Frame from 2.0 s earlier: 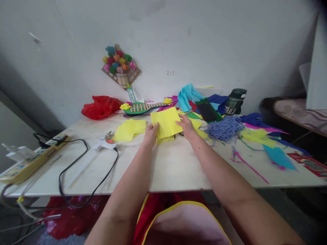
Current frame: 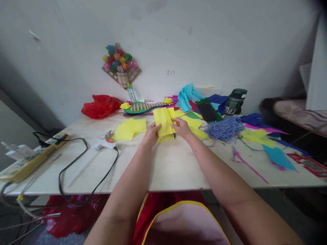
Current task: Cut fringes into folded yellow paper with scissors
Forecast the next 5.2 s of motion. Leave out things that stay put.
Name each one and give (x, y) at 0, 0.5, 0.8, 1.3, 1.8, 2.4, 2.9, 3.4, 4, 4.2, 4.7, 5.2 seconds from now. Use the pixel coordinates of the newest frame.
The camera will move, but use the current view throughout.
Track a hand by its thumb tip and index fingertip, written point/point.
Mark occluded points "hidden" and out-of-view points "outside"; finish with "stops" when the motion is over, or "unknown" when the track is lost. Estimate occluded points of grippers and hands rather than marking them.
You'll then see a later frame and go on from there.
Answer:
right hand: (171, 124)/(170, 120) (175, 122)/(175, 114) (178, 120)/(177, 119) (176, 120)/(177, 119) (176, 120)/(176, 118) (177, 116)/(177, 122) (173, 120)/(174, 121) (174, 119)/(173, 122) (172, 121)/(173, 124) (172, 119)/(173, 123) (172, 120)/(172, 121) (170, 126)/(170, 123)

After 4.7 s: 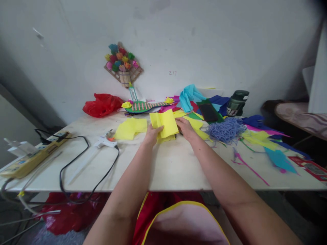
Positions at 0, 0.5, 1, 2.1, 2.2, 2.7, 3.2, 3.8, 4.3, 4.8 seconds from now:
long folded yellow paper strip: (164, 123) (166, 124) (171, 121) (174, 116) (175, 117) (174, 118) (170, 117) (173, 117) (173, 121) (171, 120)
left hand: (165, 126)/(162, 121) (164, 128)/(162, 122) (164, 127)/(153, 114) (161, 125)/(160, 125) (160, 124)/(159, 125) (162, 127)/(159, 123) (155, 125)/(155, 118) (147, 119)/(156, 119) (156, 128)/(153, 120) (160, 122)/(155, 120)
right hand: (173, 120)/(173, 121) (171, 126)/(171, 123) (174, 121)/(174, 118) (180, 117)/(181, 112) (180, 116)/(181, 112) (181, 117)/(179, 113) (185, 117)/(186, 110) (189, 115)/(191, 110) (193, 119)/(195, 111) (188, 117)/(188, 116)

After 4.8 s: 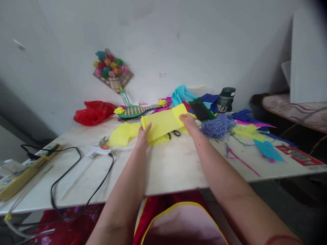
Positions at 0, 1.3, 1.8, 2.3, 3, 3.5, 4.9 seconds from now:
right hand: (180, 117)/(180, 116) (193, 117)/(193, 118) (201, 116)/(199, 116) unknown

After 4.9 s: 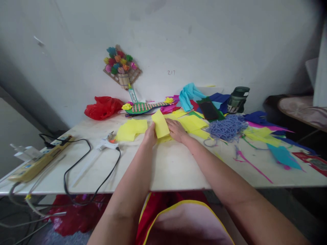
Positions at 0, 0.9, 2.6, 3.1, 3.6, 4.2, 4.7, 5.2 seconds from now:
smaller yellow paper piece: (164, 140) (164, 140) (164, 140) (164, 140) (164, 140) (164, 140) (162, 138) (163, 131)
left hand: (155, 122)/(160, 121) (154, 120)/(165, 120) (149, 122)/(151, 119) unknown
right hand: (167, 129)/(161, 122) (161, 135)/(157, 126) (169, 123)/(167, 119) (171, 126)/(168, 121) (173, 127)/(172, 121) (171, 130)/(167, 128) (171, 140)/(163, 137) (172, 125)/(171, 126)

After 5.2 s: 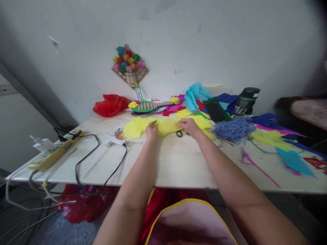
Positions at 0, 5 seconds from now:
right hand: (177, 125)/(176, 125) (164, 139)/(160, 137)

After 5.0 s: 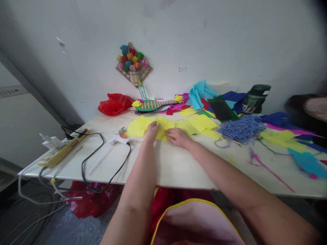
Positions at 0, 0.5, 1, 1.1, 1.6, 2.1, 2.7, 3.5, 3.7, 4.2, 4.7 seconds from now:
left hand: (162, 124)/(163, 122) (157, 124)/(158, 122) (153, 128)/(153, 123) (153, 128)/(153, 124) (157, 128)/(157, 124) (158, 129)/(159, 124) (159, 130)/(154, 123) (158, 128)/(153, 121) (158, 127)/(152, 121) (157, 125)/(153, 119) (157, 125)/(154, 119)
right hand: (168, 138)/(164, 136) (170, 136)/(169, 136) (169, 134)/(168, 130) (170, 133)/(168, 128) (177, 133)/(179, 127) (168, 138)/(165, 132) (168, 138)/(165, 133) (168, 138)/(165, 133) (168, 140)/(167, 130) (172, 137)/(168, 131) (172, 135)/(167, 131)

